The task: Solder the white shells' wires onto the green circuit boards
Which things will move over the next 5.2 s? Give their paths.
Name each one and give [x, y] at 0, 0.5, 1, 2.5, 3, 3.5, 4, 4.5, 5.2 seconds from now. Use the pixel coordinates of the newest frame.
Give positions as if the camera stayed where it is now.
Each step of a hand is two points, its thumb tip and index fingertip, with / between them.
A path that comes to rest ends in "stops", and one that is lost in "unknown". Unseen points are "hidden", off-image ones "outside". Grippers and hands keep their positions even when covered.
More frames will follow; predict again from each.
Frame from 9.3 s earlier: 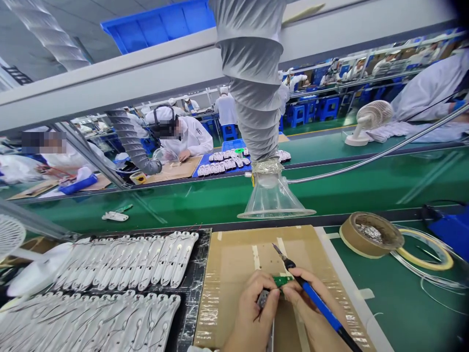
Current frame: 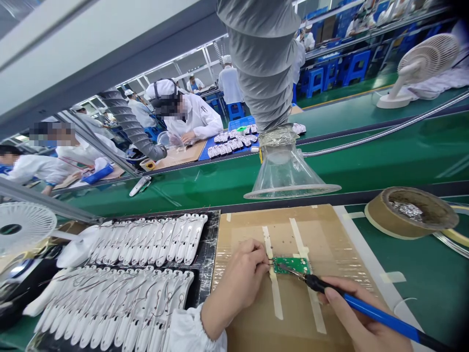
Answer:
blue-handled soldering iron: [355, 303] [352, 306] [354, 306] [355, 308] [352, 314] [349, 319] [346, 325] [315, 319] [323, 301]
white plastic shell with wires: hidden hidden hidden hidden hidden [249, 279] [256, 302] [272, 307] [284, 309]
left hand: [264, 265]/[270, 273] [263, 260]/[268, 272] [264, 260]/[267, 270] [264, 263]/[267, 271] [264, 263]/[268, 270] [245, 279]/[254, 261] [246, 310]/[254, 269] [264, 303]/[264, 266] [277, 290]/[290, 296]

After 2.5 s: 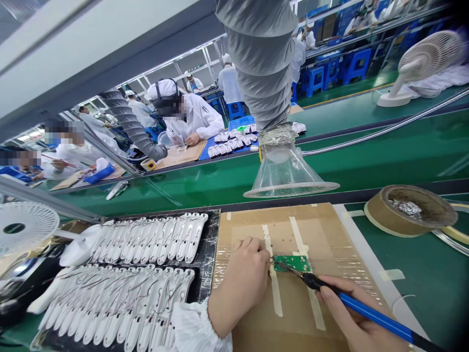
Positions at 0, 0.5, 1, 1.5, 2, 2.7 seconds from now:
blue-handled soldering iron: [353, 304] [350, 309] [347, 315] [344, 321] [314, 316] [322, 297]
white plastic shell with wires: hidden hidden [248, 276] [256, 299] [271, 304] [284, 306]
left hand: [263, 261]/[267, 268] [263, 261]/[267, 268] [245, 277]/[254, 259] [246, 306]/[253, 266] [264, 300]/[263, 263] [276, 287]/[289, 293]

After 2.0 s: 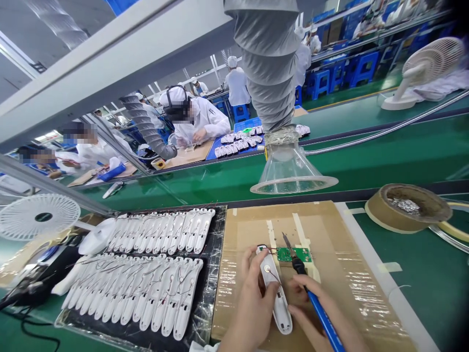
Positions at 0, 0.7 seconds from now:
blue-handled soldering iron: [314, 299] [321, 284]
white plastic shell with wires: [274, 288] [286, 290]
left hand: [267, 285]/[267, 253] [279, 274]/[291, 279]
right hand: [294, 301]/[290, 279] [304, 274]/[296, 260]

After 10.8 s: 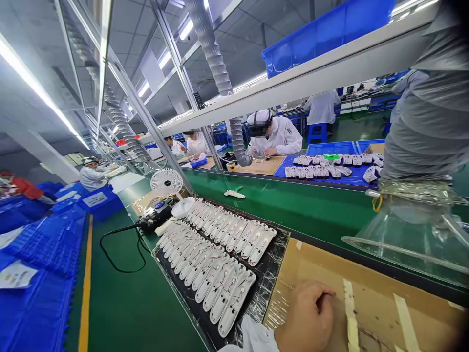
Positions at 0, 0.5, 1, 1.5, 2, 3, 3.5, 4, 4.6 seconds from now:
left hand: [325, 301]/[337, 298] [322, 300]/[336, 300] [323, 285]/[333, 294] [334, 286]/[339, 295] [338, 293]/[347, 301] [343, 294]/[356, 267] [358, 309]/[385, 293] [358, 308]/[386, 293] [366, 313]/[390, 297]

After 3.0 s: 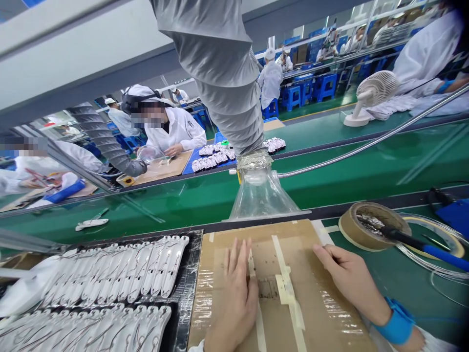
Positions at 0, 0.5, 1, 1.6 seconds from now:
left hand: [246, 273]/[247, 244] [255, 279]/[265, 254] [255, 279]/[264, 255] [260, 279]/[267, 256]

